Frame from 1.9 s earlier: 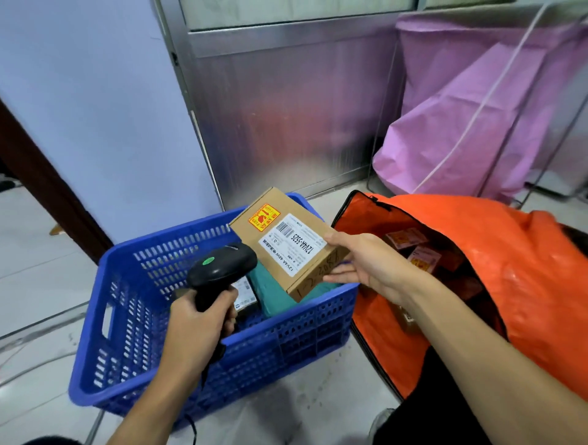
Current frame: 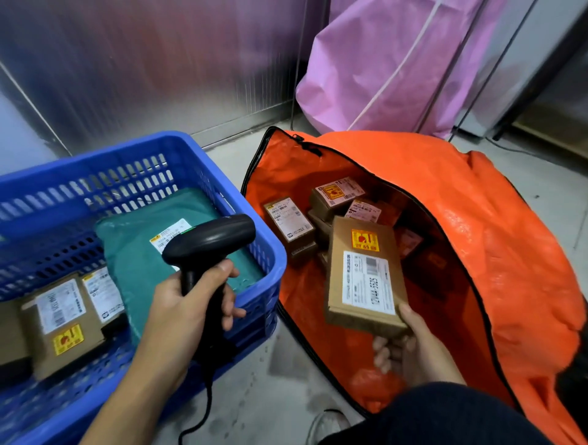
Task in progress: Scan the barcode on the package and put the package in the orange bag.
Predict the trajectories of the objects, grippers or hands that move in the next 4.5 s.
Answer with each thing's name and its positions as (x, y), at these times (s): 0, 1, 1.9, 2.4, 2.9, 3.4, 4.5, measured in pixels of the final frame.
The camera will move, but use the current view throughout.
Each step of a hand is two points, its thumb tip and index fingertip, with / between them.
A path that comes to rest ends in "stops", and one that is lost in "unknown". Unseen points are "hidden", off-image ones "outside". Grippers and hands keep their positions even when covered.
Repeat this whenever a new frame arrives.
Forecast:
black barcode scanner: (206, 255) (193, 251) (66, 216) outside outside outside outside
flat cardboard box with yellow sticker: (366, 275) (341, 204) hidden hidden (78, 281) hidden hidden
flat cardboard box with yellow sticker: (62, 326) (62, 326) (62, 326) (62, 326) (62, 326) (55, 324) (48, 325)
left hand: (225, 263)/(233, 276) (213, 261)/(223, 273) (103, 229)/(115, 251) outside outside outside outside
right hand: (395, 305)/(369, 318) (349, 218)/(337, 220) (292, 182)/(286, 189) (36, 169)/(42, 183) (11, 328)/(40, 329) (56, 337)/(86, 334) (31, 331)/(60, 332)

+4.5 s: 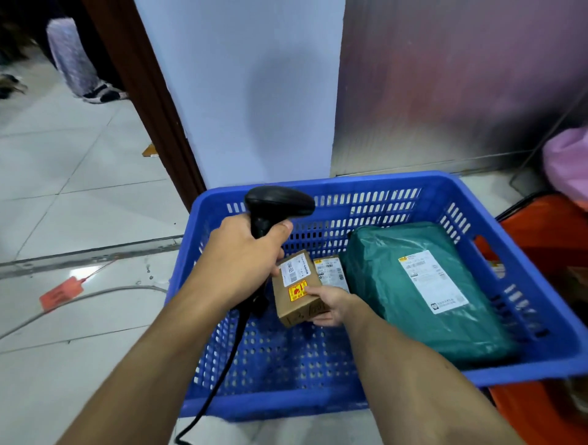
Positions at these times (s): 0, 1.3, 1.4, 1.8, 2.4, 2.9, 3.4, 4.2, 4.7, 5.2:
black barcode scanner: (276, 209) (393, 253) (396, 255) (406, 260) (410, 268) (417, 274) (431, 259) (548, 246) (573, 272) outside
flat cardboard box with yellow sticker: (299, 288) (519, 256) (520, 251) (525, 252) (523, 259) (527, 257) (533, 256) outside outside outside
left hand: (287, 215)/(283, 236) (401, 284)/(385, 311) (401, 288)/(386, 312) (407, 295)/(393, 318) (417, 301)/(400, 336) (423, 308)/(404, 344) (439, 297)/(424, 327) (550, 284)/(550, 322) outside/(581, 324) outside
right hand: (302, 290)/(310, 299) outside outside outside outside outside outside outside outside outside

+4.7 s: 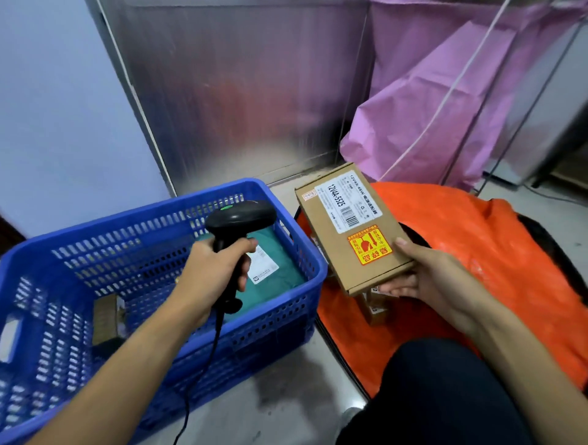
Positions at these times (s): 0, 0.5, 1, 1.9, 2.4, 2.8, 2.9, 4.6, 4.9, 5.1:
black barcode scanner: (238, 225) (289, 245) hidden hidden hidden hidden hidden outside outside outside
flat cardboard box with yellow sticker: (354, 228) (366, 275) hidden hidden hidden (427, 317) stops
cardboard box with fragile sticker on white label: (108, 323) (108, 323) (108, 323) (108, 323) (108, 323) (108, 323) (108, 323) (108, 323) (119, 323) (126, 322)
left hand: (255, 240)/(251, 253) (308, 251)/(302, 265) unknown
right hand: (394, 242)/(375, 253) (402, 296)/(387, 303) unknown

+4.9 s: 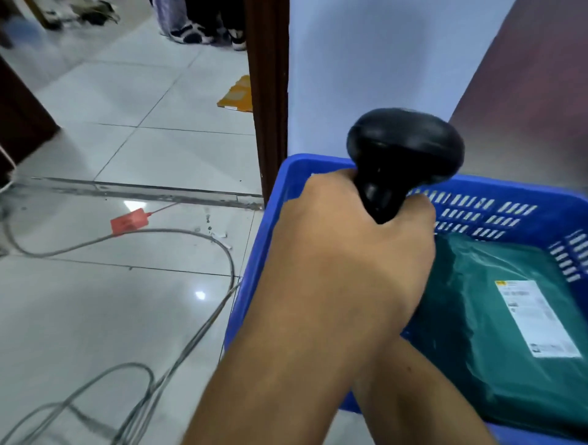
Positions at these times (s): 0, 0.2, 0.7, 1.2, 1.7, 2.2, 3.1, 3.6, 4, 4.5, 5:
black barcode scanner: (400, 158) (398, 151) (393, 135) (474, 152) outside outside outside outside outside outside outside
cardboard box with fragile sticker on white label: (321, 277) (327, 279) (341, 285) (515, 252) outside outside outside outside outside outside outside

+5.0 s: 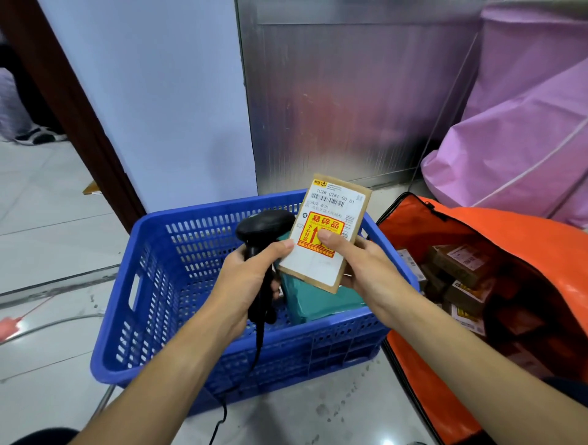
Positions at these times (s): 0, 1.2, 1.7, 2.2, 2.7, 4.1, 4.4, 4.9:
black barcode scanner: (263, 233) (261, 238) (263, 239) (263, 239) (271, 228) (432, 256) (443, 284) (429, 276)
cardboard box with fragile sticker on white label: (325, 232) (358, 234) (357, 236) (351, 234) (342, 236) (479, 324) (516, 349) (523, 324)
left hand: (290, 243)/(284, 250) (287, 258)/(274, 274) (290, 262)/(272, 278) (290, 260)/(273, 278) (294, 246)/(291, 262) (453, 271)/(440, 287) (463, 302)/(453, 314) (455, 292)/(441, 304)
right hand: (318, 237)/(318, 230) (347, 232)/(369, 228) (344, 235)/(368, 228) (342, 231)/(354, 229) (337, 232)/(335, 231) (477, 346)/(470, 342) (512, 364)/(504, 360) (534, 346)/(524, 345)

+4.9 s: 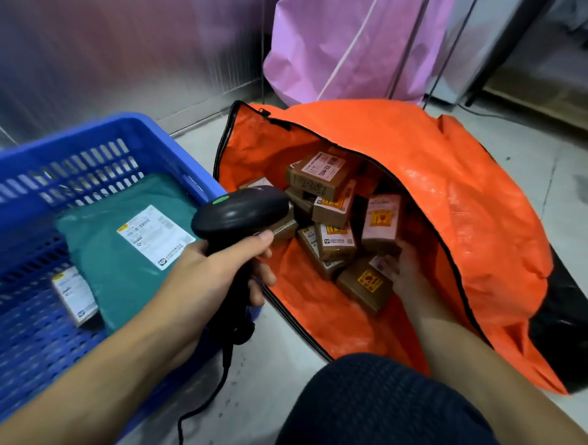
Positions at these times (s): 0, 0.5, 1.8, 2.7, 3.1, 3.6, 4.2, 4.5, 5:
black barcode scanner: (237, 222) outside outside outside outside outside hidden hidden outside
small cardboard box with white label: (75, 295) hidden (47, 301) (68, 284) (65, 282) (12, 282) outside (45, 141) (50, 183)
left hand: (274, 237)/(271, 255) (42, 230)/(81, 252) outside outside outside outside outside unknown
right hand: (395, 240)/(387, 242) (307, 222)/(301, 225) (47, 302)/(63, 298) (78, 284)/(83, 301) (68, 280)/(77, 300) (0, 304)/(29, 301) outside (53, 229)/(61, 178) (62, 254)/(55, 211)

